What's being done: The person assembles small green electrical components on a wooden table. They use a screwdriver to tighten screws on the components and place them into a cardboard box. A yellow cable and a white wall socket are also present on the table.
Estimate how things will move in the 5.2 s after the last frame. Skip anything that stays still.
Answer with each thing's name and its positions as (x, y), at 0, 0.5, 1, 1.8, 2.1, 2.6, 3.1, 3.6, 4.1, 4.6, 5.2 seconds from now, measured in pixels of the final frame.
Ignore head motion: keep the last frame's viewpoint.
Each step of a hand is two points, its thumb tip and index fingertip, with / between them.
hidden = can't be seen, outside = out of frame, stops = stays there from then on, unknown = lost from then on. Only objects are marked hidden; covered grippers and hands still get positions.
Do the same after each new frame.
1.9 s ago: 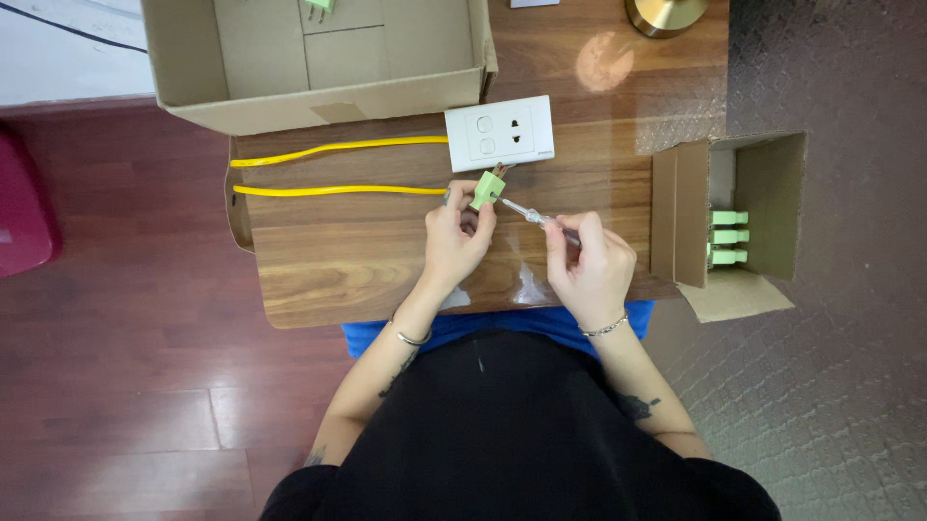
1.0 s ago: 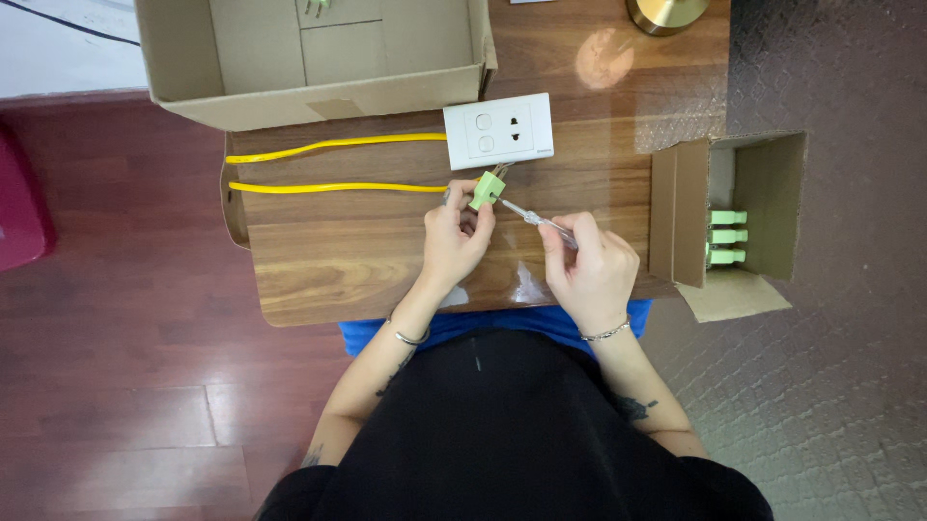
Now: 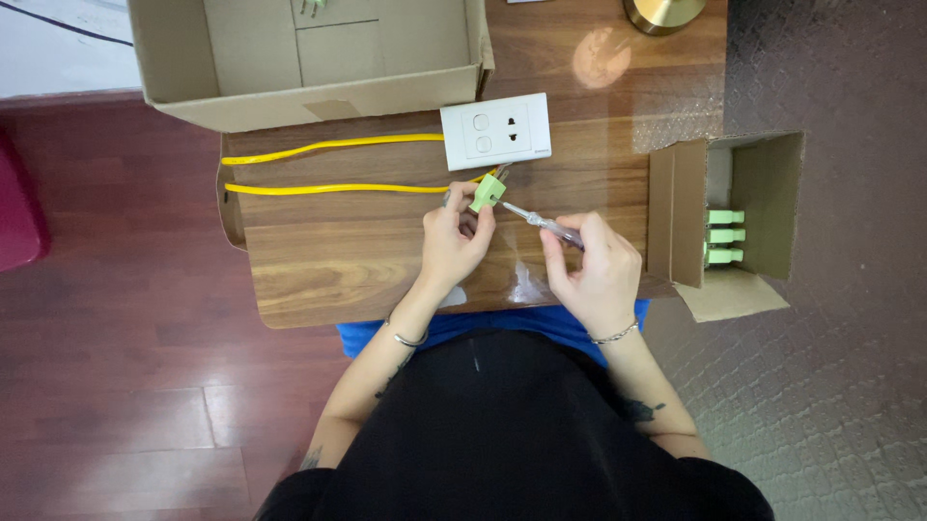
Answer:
clear-handled tester screwdriver: (542, 223) (538, 228) (537, 225) (601, 169) (581, 161) stops
light green two-pin plug: (488, 192) (487, 193) (488, 194) (487, 197) (504, 201) (768, 215) (751, 210) (737, 206) (725, 203) stops
light green two-pin plug: (313, 1) (313, 1) (313, 1) (313, 1) (313, 1) (313, 1) (313, 1) (313, 1) (313, 1) outside (436, 59)
left hand: (484, 209)/(484, 194) (481, 211)/(480, 199) (483, 209)/(483, 198) (483, 210)/(483, 198) (506, 212)/(502, 196) (745, 220)/(756, 207) (728, 196)/(731, 198) (740, 201)/(749, 201) (445, 22)/(454, 26) outside (423, 87)/(426, 48)
right hand: (546, 233)/(560, 228) (543, 240)/(551, 235) (541, 232)/(554, 236) (601, 182)/(615, 180) (583, 182)/(597, 179) (580, 183)/(595, 176) (578, 186)/(594, 178) (575, 185)/(588, 174) stops

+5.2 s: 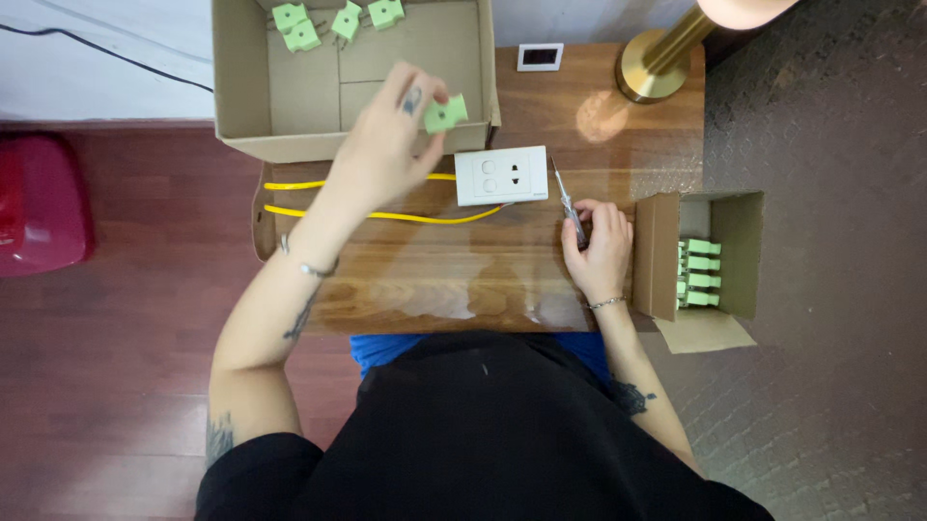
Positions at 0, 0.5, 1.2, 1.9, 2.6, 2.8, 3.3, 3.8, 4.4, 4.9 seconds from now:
clear-handled tester screwdriver: (568, 204) (566, 201) (566, 200) (566, 200) (581, 200) (573, 212) (528, 218) (524, 219) (523, 219) (518, 226)
light green two-pin plug: (446, 113) (498, 242) stops
left hand: (435, 134)/(438, 105) (495, 257)/(495, 237) (488, 264)/(511, 234) (507, 248)/(507, 227) stops
right hand: (570, 223)/(576, 211) (567, 223)/(576, 207) (567, 223)/(577, 205) (562, 218)/(578, 218) (577, 205)/(593, 203) (561, 205)/(570, 200) (510, 217)/(526, 214) (508, 218)/(522, 215) (507, 220)/(520, 217) (507, 227)/(504, 227)

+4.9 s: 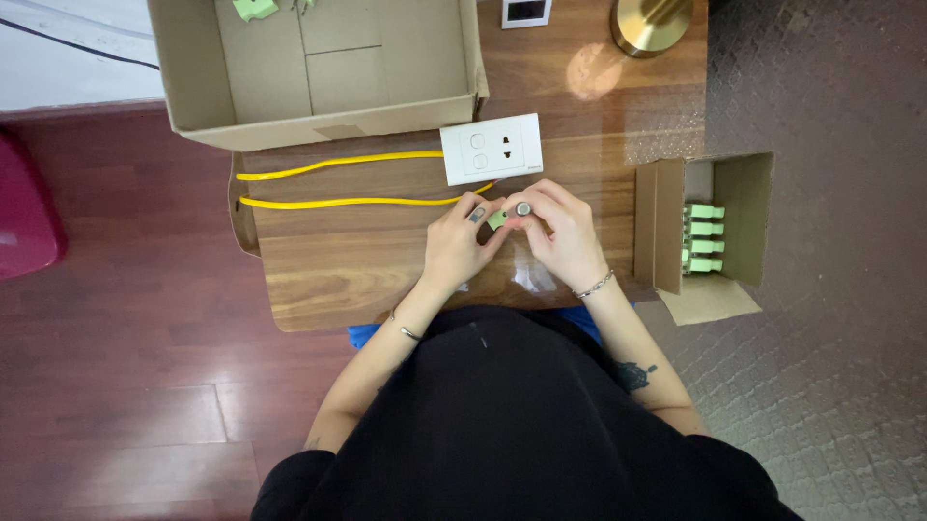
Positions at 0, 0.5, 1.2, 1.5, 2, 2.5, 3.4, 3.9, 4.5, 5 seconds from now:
right hand: (506, 212)/(503, 212) (506, 228)/(506, 192) (526, 206)/(502, 205) (502, 232)/(514, 208) (517, 221)/(493, 215) (493, 240)/(505, 219) (495, 238)/(508, 216) (495, 231)/(498, 197) (519, 210)/(501, 205) (502, 233)/(518, 212)

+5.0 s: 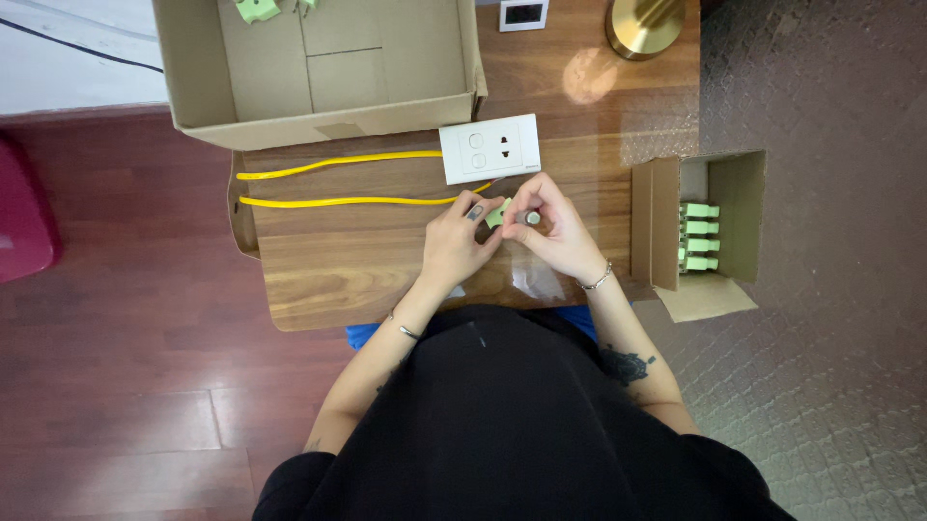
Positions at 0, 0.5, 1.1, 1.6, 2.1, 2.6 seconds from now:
right hand: (501, 230)/(517, 208) (519, 212)/(497, 202) (499, 230)/(518, 213) (514, 209)/(504, 196) (527, 208)/(506, 186) (509, 211)/(511, 193)

